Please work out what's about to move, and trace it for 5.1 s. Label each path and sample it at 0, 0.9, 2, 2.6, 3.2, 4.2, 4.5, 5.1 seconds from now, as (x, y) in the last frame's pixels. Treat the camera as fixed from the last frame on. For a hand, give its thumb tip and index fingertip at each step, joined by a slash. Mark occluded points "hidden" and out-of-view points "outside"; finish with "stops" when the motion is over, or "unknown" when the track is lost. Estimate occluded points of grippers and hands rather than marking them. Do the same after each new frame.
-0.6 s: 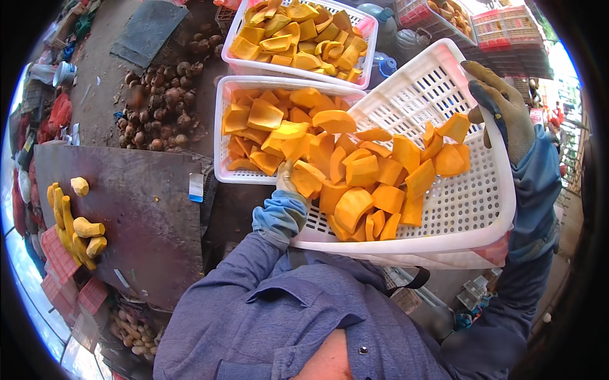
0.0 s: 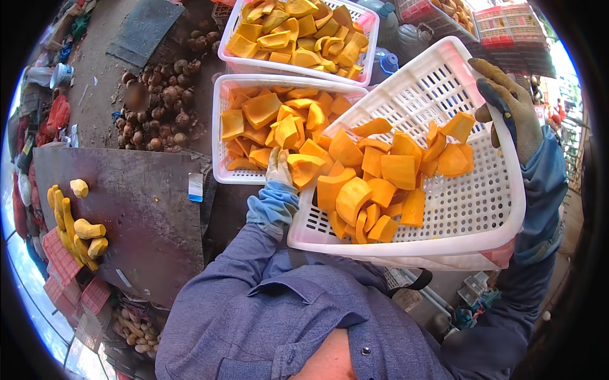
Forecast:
large white perforated plastic basket: (423, 171) (419, 169) (424, 167) (429, 173) (429, 176) (434, 185) (437, 185) (445, 179)
bunch of orange pumpkin chunks: (373, 179) (378, 176) (375, 171) (370, 175) (376, 168) (382, 168) (386, 171) (384, 176)
left hand: (284, 154)/(278, 148) (320, 169)/(310, 138) (332, 170)/(324, 145) (311, 141)/(309, 120) (275, 133)/(276, 109) (295, 114)/(289, 98) (297, 113)/(289, 97) (356, 195)/(374, 184)
right hand: (482, 93)/(470, 70) (484, 77)/(472, 56) (505, 86)/(497, 76) (520, 112)/(514, 99) (527, 134)/(522, 122) (531, 154)/(527, 141) (532, 153)/(527, 141) (527, 125)/(516, 114)

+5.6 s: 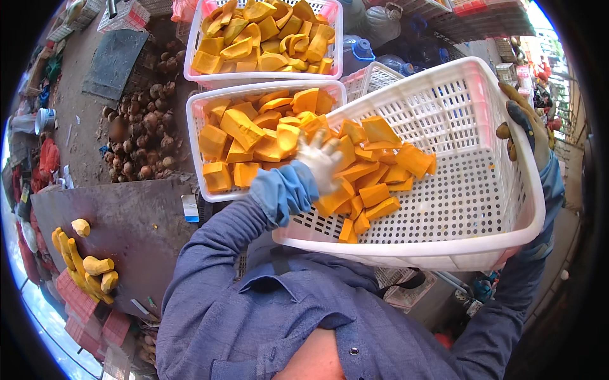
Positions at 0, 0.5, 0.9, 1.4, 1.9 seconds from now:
large white perforated plastic basket: (426, 173) (426, 169) (430, 172) (425, 175) (416, 182)
left hand: (336, 182)/(338, 153) (328, 173)/(336, 145) (331, 158)/(337, 129) (326, 141)/(326, 120) (298, 141)/(288, 125)
right hand: (515, 101)/(502, 89) (515, 99)/(502, 89) (518, 111)/(506, 97) (521, 124)/(511, 110) (524, 153)/(517, 138)

